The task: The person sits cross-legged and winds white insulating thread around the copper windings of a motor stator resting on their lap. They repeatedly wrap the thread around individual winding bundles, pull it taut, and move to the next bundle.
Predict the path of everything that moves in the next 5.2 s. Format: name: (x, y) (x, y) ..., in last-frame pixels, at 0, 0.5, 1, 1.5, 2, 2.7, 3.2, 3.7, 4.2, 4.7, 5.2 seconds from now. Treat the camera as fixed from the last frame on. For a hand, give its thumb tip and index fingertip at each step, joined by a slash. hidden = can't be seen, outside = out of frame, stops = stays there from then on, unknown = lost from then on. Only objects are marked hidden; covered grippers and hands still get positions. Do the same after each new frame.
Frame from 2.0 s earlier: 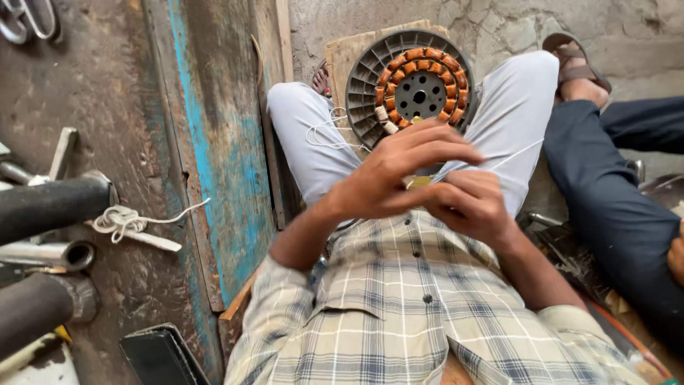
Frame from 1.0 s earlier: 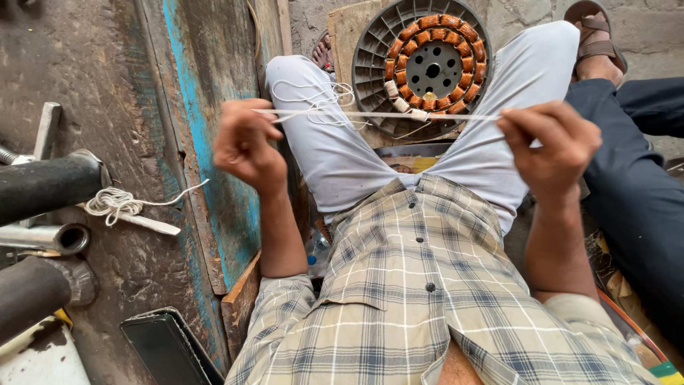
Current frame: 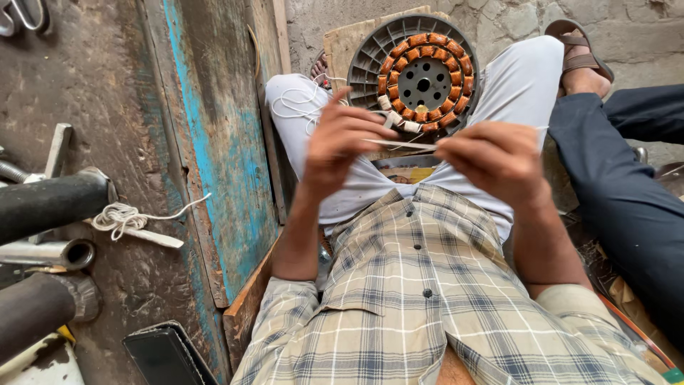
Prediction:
long white thread: (404, 144) (419, 162) (417, 164) (419, 145) (416, 122) (383, 136) (399, 223) (429, 162) (431, 169) (433, 157) (430, 164)
left hand: (368, 143)/(372, 141) (407, 171)/(408, 148) (415, 180)/(418, 146) (404, 160)/(390, 124) (364, 140)/(350, 112) (238, 156)/(260, 153) (383, 173)/(390, 151) (409, 166)/(416, 159) (419, 175)/(422, 166) (420, 159)/(415, 152) (423, 180)/(421, 152)
right hand: (444, 151)/(450, 144) (435, 158)/(443, 148) (431, 161)/(439, 152) (431, 161)/(439, 153) (463, 138)/(473, 130) (516, 124)/(526, 117) (479, 146)/(480, 145) (448, 172)/(449, 164) (444, 178)/(444, 170) (443, 161)/(440, 149) (453, 165)/(456, 152)

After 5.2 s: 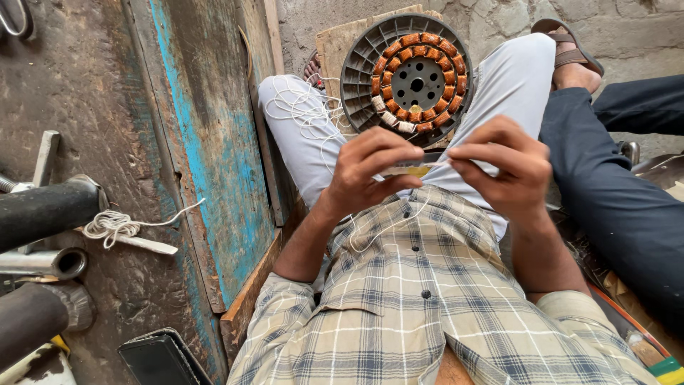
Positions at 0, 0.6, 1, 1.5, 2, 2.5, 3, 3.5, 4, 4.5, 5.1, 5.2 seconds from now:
long white thread: (425, 164) (393, 220) (394, 220) (390, 216) (391, 217) (389, 220) (387, 223) (436, 150) (433, 150) (440, 143) (426, 165) (423, 165)
left hand: (418, 180)/(415, 152) (427, 172)/(428, 161) (422, 167)/(417, 160) (408, 144)/(401, 140) (410, 145)/(403, 140) (416, 146)/(412, 133) (430, 157)/(428, 147) (428, 226)/(433, 220) (400, 222)/(408, 221) (372, 208)/(375, 205) (430, 218)/(443, 199) (433, 214)/(444, 189)
right hand: (449, 165)/(451, 152) (454, 160)/(465, 147) (439, 161)/(450, 152) (447, 118)/(458, 115) (438, 117)/(450, 119) (430, 115)/(433, 107) (432, 130)/(434, 105) (432, 213)/(425, 203) (435, 195)/(436, 179) (448, 173)/(432, 172) (420, 244)/(403, 210) (422, 250)/(404, 215)

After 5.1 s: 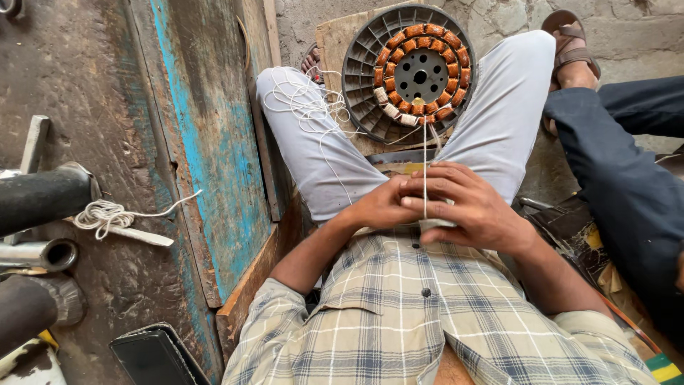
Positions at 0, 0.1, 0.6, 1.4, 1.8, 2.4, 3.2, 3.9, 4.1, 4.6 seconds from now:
long white thread: (425, 160) (422, 161) (404, 157) (452, 118) (406, 134) (398, 142) (407, 140) (402, 142) (448, 121) (444, 121)
left hand: (428, 214)/(441, 195) (431, 210)/(442, 185) (398, 181)/(417, 195) (374, 173)/(382, 172) (379, 176)/(387, 176) (382, 178)/(388, 176) (387, 175)/(390, 175) (386, 178)/(388, 178) (384, 173)/(387, 172) (383, 174)/(386, 172)
right hand: (418, 240)/(403, 206) (421, 245)/(403, 210) (500, 201)/(490, 184) (632, 60)/(616, 61) (468, 153)/(465, 138) (522, 126)/(512, 127) (519, 100)/(542, 68) (505, 133)/(492, 131) (644, 56)/(640, 54) (651, 59)/(639, 47)

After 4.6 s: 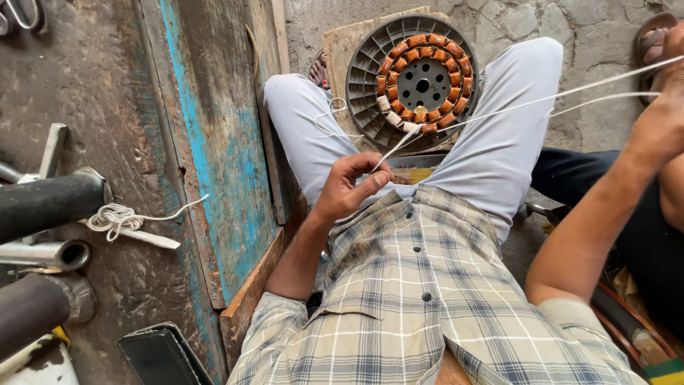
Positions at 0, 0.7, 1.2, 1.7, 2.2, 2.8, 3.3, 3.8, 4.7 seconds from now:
long white thread: (449, 127) (416, 142) (414, 140) (442, 131) (431, 132) (395, 116) (425, 137) (422, 137) (410, 100)
left hand: (387, 179)/(390, 177) (394, 181)/(398, 180) (390, 177)/(395, 175) (391, 175)/(396, 174) (376, 165)/(386, 165) (357, 123)/(378, 119) (411, 135)/(404, 108) (420, 141)/(414, 110) (429, 141)/(406, 115)
right hand: (663, 66)/(651, 53) (518, 122)/(544, 87) (525, 117)/(548, 86) (571, 102)/(593, 82) (610, 98)/(601, 103) (408, 153)/(401, 139) (450, 175)/(451, 164) (413, 182)/(418, 177) (401, 83)/(412, 78)

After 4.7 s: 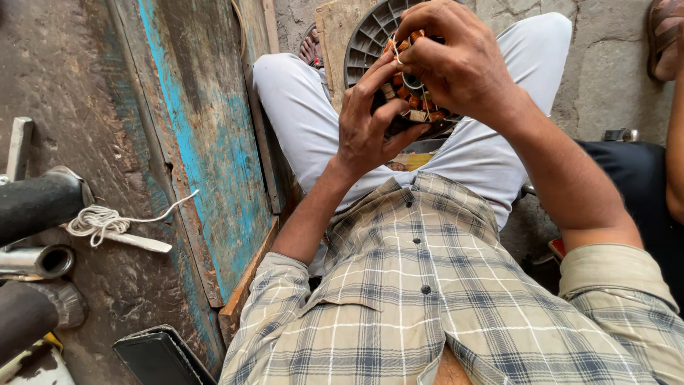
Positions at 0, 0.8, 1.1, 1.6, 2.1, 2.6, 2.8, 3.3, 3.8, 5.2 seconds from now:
long white thread: (411, 83) (409, 78) (404, 42) (433, 109) (471, 112) (426, 135) (425, 130) (418, 133) (423, 132) (449, 148)
left hand: (430, 127)/(407, 100) (428, 125)/(427, 111) (429, 124)/(426, 113) (427, 126)/(425, 115) (424, 125)/(422, 112) (423, 124)/(424, 109) (425, 124)/(426, 105) (416, 127)/(419, 99) (408, 123)/(417, 100) (360, 162)/(363, 171)
right hand: (402, 65)/(414, 60) (404, 61)/(412, 58) (405, 66)/(413, 41) (512, 148)/(507, 140) (511, 123)/(568, 65) (420, 205)/(423, 184) (442, 180)/(434, 186) (440, 176)/(428, 191) (433, 190)/(427, 196) (538, 130)/(551, 124)

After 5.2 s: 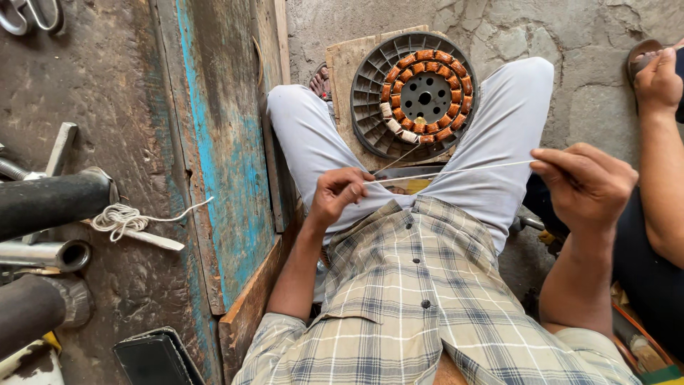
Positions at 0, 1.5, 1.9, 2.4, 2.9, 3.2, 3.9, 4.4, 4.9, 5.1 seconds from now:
long white thread: (447, 172) (427, 154) (378, 125) (370, 130) (383, 136) (411, 151) (403, 159) (403, 174) (406, 174) (387, 139)
left hand: (362, 184)/(364, 193) (405, 183)/(397, 149) (302, 124)/(281, 106) (281, 113)/(277, 106) (294, 133)/(304, 133) (391, 187)/(388, 137) (383, 160)/(384, 153) (397, 182)/(396, 162) (407, 185)/(408, 156) (312, 131)/(317, 131)
right hand: (529, 158)/(540, 152) (435, 180)/(433, 171) (460, 145)/(465, 138) (456, 150)/(459, 141) (459, 146)/(464, 137) (416, 176)/(418, 167) (436, 170)/(439, 160) (415, 176)/(419, 166) (420, 176)/(422, 166) (458, 152)/(463, 144)

